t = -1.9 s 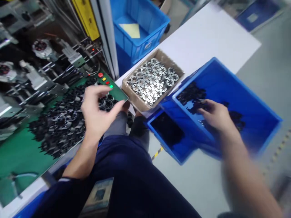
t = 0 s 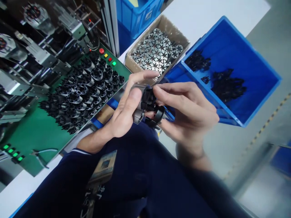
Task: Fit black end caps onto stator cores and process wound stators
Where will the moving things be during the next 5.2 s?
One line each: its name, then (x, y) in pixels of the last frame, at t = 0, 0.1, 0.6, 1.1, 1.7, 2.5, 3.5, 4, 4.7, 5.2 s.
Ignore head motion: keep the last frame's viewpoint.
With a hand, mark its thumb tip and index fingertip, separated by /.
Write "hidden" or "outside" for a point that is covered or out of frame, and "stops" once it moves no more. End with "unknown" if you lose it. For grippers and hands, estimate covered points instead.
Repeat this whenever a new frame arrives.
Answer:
steel stator core: hidden (140, 97) (136, 101) (131, 98) (127, 94) (128, 95) (130, 125) (122, 125) (118, 125) (109, 107)
steel stator core: hidden (137, 118) (134, 119) (131, 114) (129, 110) (130, 111) (129, 116) (121, 117) (118, 139) (106, 119)
black plastic end cap: (148, 98) (148, 99) (144, 103) (142, 94) (131, 93) (132, 95) hidden hidden hidden (103, 106)
black plastic end cap: (157, 116) (156, 118) (150, 119) (157, 112) (135, 109) (135, 111) hidden hidden hidden hidden
black plastic end cap: hidden hidden hidden hidden hidden hidden hidden hidden (122, 127) (113, 108)
black plastic end cap: hidden hidden hidden hidden hidden hidden hidden hidden (134, 133) (121, 111)
right hand: (146, 113)/(153, 91) (146, 114)/(152, 92) (139, 120)/(147, 95) (146, 107)/(143, 91) (139, 108)/(135, 101) (133, 122)/(135, 107) (166, 96)/(166, 91) (167, 100)/(169, 93) (126, 129)/(123, 123) (116, 106)/(112, 101)

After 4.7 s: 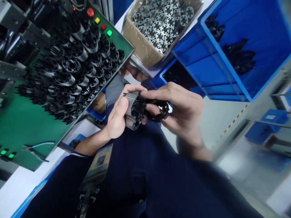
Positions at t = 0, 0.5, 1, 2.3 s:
steel stator core: (132, 104) (117, 80) (143, 73) (131, 75)
steel stator core: (133, 122) (115, 97) hidden (137, 95)
black plastic end cap: hidden (109, 79) (134, 72) hidden
black plastic end cap: (140, 105) (124, 81) (153, 74) (136, 74)
black plastic end cap: (158, 111) (136, 83) hidden (147, 90)
left hand: (122, 91)/(143, 92) (111, 68)/(132, 74) (159, 71)/(157, 64) (121, 40)/(135, 50)
right hand: (144, 107)/(142, 99) (126, 79)/(123, 70) unknown

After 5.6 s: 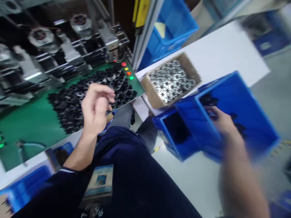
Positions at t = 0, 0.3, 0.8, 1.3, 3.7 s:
steel stator core: hidden hidden hidden (166, 128) (137, 142)
steel stator core: hidden hidden hidden (174, 113) (134, 157)
black plastic end cap: hidden (209, 109) (220, 111) hidden (144, 147)
left hand: (107, 96)/(111, 93) (188, 86)/(195, 78) (199, 91)/(196, 82) (188, 101)/(182, 105) (138, 146)/(148, 129)

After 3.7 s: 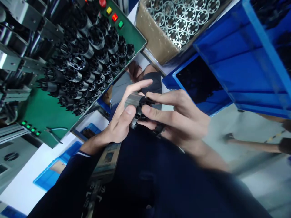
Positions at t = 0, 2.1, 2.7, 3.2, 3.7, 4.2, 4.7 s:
steel stator core: (134, 104) hidden (118, 96) (117, 90) (123, 91) (126, 114) (127, 128)
steel stator core: (133, 122) hidden (125, 114) (121, 109) (131, 111) (128, 130) (131, 116)
black plastic end cap: (144, 107) (135, 116) (124, 96) (120, 87) (127, 86) hidden hidden
black plastic end cap: (159, 127) (162, 121) (141, 118) (131, 108) (137, 106) hidden hidden
right hand: (141, 121)/(140, 108) (148, 115)/(141, 112) (143, 116)/(143, 115) (133, 120)/(129, 103) (129, 122)/(133, 102) (131, 132)/(132, 117) (181, 74)/(184, 69)

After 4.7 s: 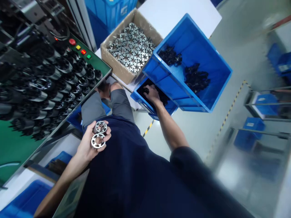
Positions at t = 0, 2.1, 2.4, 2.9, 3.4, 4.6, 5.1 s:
steel stator core: (98, 140) outside outside outside outside (21, 143) (18, 106)
steel stator core: (101, 127) (104, 146) (106, 145) (91, 147) (87, 142) (70, 86) (70, 86)
black plastic end cap: hidden outside outside outside outside (17, 147) (17, 106)
black plastic end cap: hidden outside outside (35, 163) outside hidden hidden
left hand: (96, 121)/(105, 122) outside/(1, 191) outside outside outside (36, 137)/(20, 134) (34, 104)/(21, 104)
right hand: (142, 91)/(144, 87) outside outside (30, 168)/(15, 172) outside outside (62, 115)/(58, 112)

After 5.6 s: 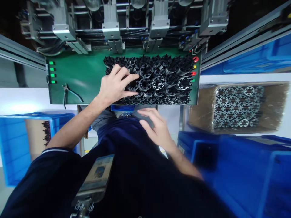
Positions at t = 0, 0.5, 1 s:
left hand: (141, 98)/(133, 80) (69, 94)/(62, 92) unknown
right hand: (140, 121)/(136, 112) (126, 131)/(123, 125) (90, 128)/(92, 104)

